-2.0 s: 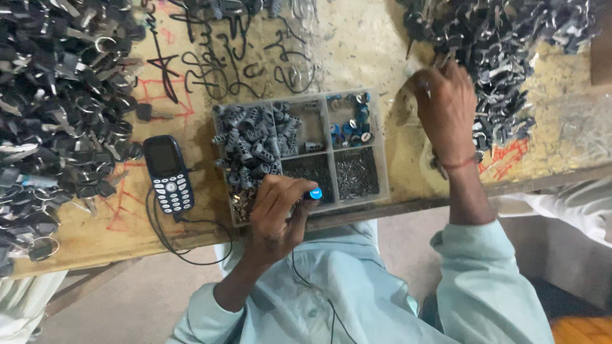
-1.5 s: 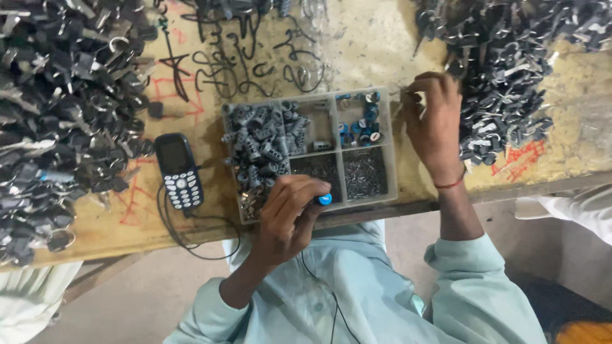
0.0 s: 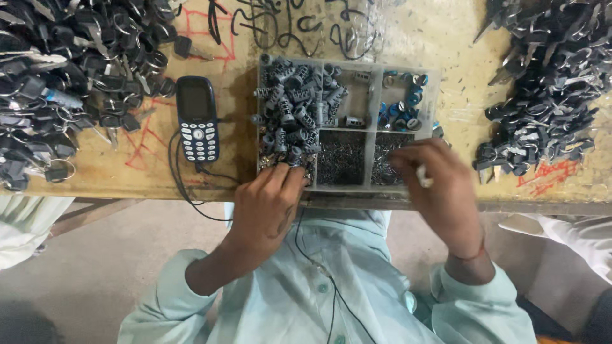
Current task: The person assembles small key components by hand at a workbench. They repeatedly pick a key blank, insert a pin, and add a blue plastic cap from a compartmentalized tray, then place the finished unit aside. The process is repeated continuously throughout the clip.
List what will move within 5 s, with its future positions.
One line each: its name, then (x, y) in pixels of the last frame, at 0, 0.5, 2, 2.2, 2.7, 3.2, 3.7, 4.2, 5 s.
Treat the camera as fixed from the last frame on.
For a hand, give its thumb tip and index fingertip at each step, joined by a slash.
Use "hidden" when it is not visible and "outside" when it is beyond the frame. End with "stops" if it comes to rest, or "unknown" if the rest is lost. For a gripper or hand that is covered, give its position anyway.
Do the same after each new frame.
left hand: (296, 193)/(300, 176) (286, 190)/(297, 182) (344, 184)/(347, 167) (345, 189)/(354, 174) (351, 200)/(360, 186) (346, 204)/(349, 192) (345, 192)/(344, 186) (349, 198)/(349, 191) (355, 204)/(357, 195)
right hand: (391, 161)/(390, 150) (346, 181)/(345, 172) (363, 180)/(358, 179) (362, 186)/(355, 184) (370, 194)/(361, 193) (361, 197)/(372, 180) (390, 172)/(399, 165) (403, 174)/(404, 164) (372, 213)/(375, 196)

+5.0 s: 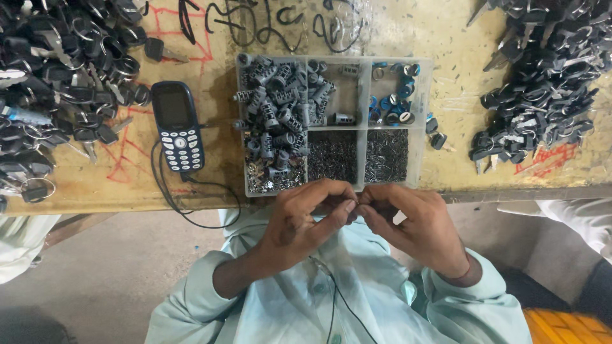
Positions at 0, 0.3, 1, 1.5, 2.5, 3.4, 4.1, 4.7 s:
grey slotted lock cylinder: hidden hidden hidden (360, 190) (348, 187) (358, 194) (356, 209) (355, 224)
blue lock cap: hidden hidden hidden hidden hidden (373, 187) (361, 205) (364, 225)
left hand: (348, 209)/(350, 198) (348, 203)/(346, 191) (338, 205)/(339, 198) (345, 198)/(344, 196) (352, 205)/(344, 190) (341, 206)/(357, 198) (351, 227)/(359, 212) (355, 230)/(364, 211)
right hand: (366, 213)/(369, 196) (360, 204)/(366, 191) (358, 147)/(346, 133) (367, 188)/(359, 176) (362, 197)/(357, 181) (384, 192)/(373, 175) (366, 208)/(365, 172) (393, 198)/(402, 152)

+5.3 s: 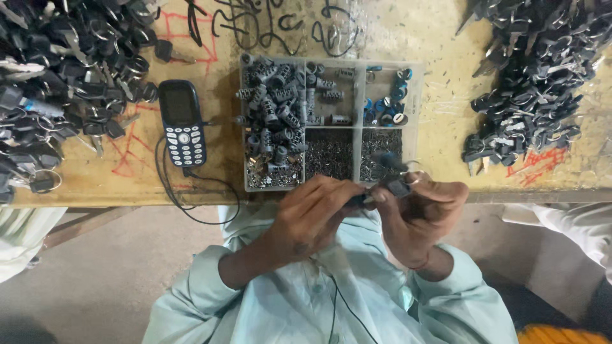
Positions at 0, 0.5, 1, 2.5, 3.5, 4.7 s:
grey lock cylinder with blue cap: (386, 161) (354, 176) (340, 200) hidden hidden hidden
pair of black-headed keys on ring: (400, 182) (367, 192) (361, 222) hidden hidden hidden
grey slotted lock cylinder: (357, 202) (348, 207) (339, 231) hidden hidden hidden
blue lock cap: (368, 200) (360, 215) (351, 231) hidden hidden hidden
left hand: (343, 206)/(353, 185) (343, 212)/(345, 197) (344, 240)/(344, 221) (276, 200)/(287, 174) (284, 188)/(288, 179) (314, 191)/(318, 184)
right hand: (386, 191)/(425, 180) (370, 205)/(385, 197) (375, 224)/(375, 226) (344, 176)/(345, 165) (339, 172)/(338, 159) (350, 176)/(346, 175)

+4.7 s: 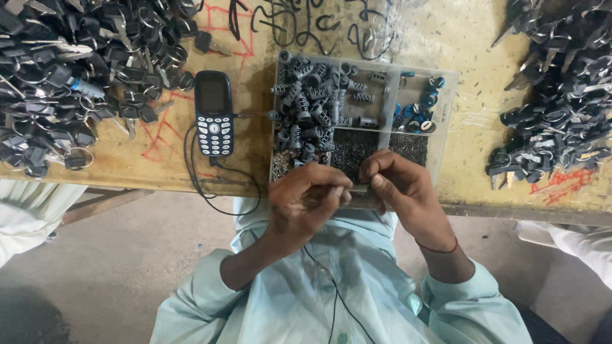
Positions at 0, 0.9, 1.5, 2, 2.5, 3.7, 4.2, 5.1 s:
left hand: (340, 190)/(345, 183) (360, 196)/(360, 186) (355, 196)/(355, 187) (365, 200)/(364, 193) (371, 195)/(373, 191) (350, 213)/(356, 206) (345, 204)/(349, 201) (360, 207)/(353, 201)
right hand: (375, 178)/(371, 177) (374, 191)/(388, 177) (405, 167)/(411, 161) (393, 173)/(400, 166) (376, 204)/(384, 196) (368, 218)/(369, 204) (382, 157)/(389, 140) (383, 204)/(376, 193)

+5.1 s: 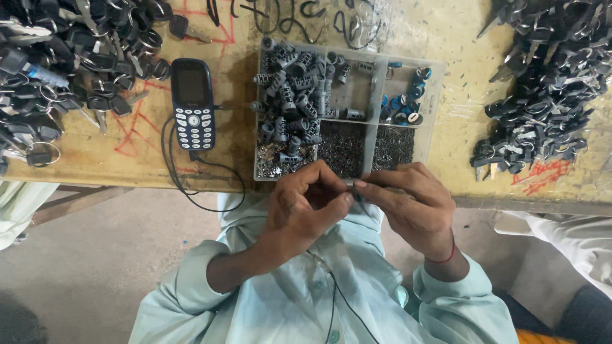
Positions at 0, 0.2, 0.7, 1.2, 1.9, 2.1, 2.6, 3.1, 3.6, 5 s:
grey slotted lock cylinder: (352, 184) (359, 180) (360, 180) (361, 180) (340, 188) (341, 186) (341, 188) (348, 195) hidden (454, 96)
blue lock cap: hidden hidden (416, 95) (381, 173) (350, 191) (349, 188) (350, 190) (355, 197) hidden (456, 106)
pair of black-headed keys on ring: hidden hidden hidden hidden hidden (522, 68) (542, 88) (369, 195) (367, 203) (464, 121)
left hand: (349, 200)/(341, 194) (355, 203)/(350, 180) (347, 200)/(354, 191) (349, 194)/(355, 188) (350, 192)/(358, 176) (344, 190)/(357, 173) (350, 192)/(360, 175) (345, 199)/(355, 180) (350, 211)/(364, 191) (297, 176)/(298, 163)
right hand: (371, 196)/(364, 186) (366, 185)/(366, 169) (416, 97)/(424, 92) (392, 175)/(383, 161) (486, 104)/(478, 91) (520, 78)/(533, 58) (553, 91)/(547, 90) (386, 198)/(374, 163) (368, 224)/(370, 170) (340, 167)/(345, 156)

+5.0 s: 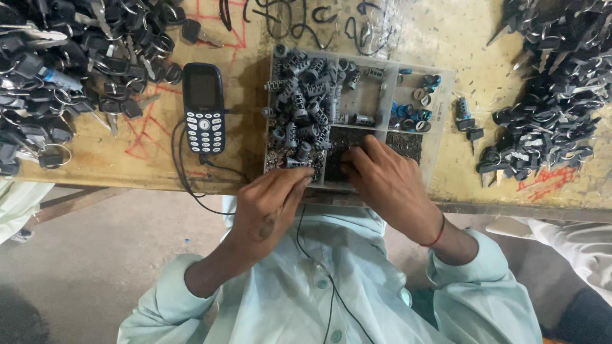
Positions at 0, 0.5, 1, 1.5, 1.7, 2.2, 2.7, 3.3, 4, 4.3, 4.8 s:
left hand: (305, 183)/(307, 170) (349, 186)/(352, 175) (357, 198)/(370, 188) (352, 210)/(356, 202) (350, 196)/(355, 189) (358, 200)/(361, 193) (358, 209)/(357, 199) (352, 219)/(355, 217) (357, 195)/(353, 193) (357, 198)/(349, 196) (368, 207)/(366, 188)
right hand: (347, 174)/(352, 163) (367, 187)/(365, 183) (372, 195)/(365, 197) (369, 201)/(364, 183) (395, 177)/(400, 169) (367, 207)/(371, 200) (368, 206)/(375, 198) (360, 103)/(365, 92) (372, 192)/(379, 170) (381, 196)/(368, 183) (368, 206)/(377, 179)

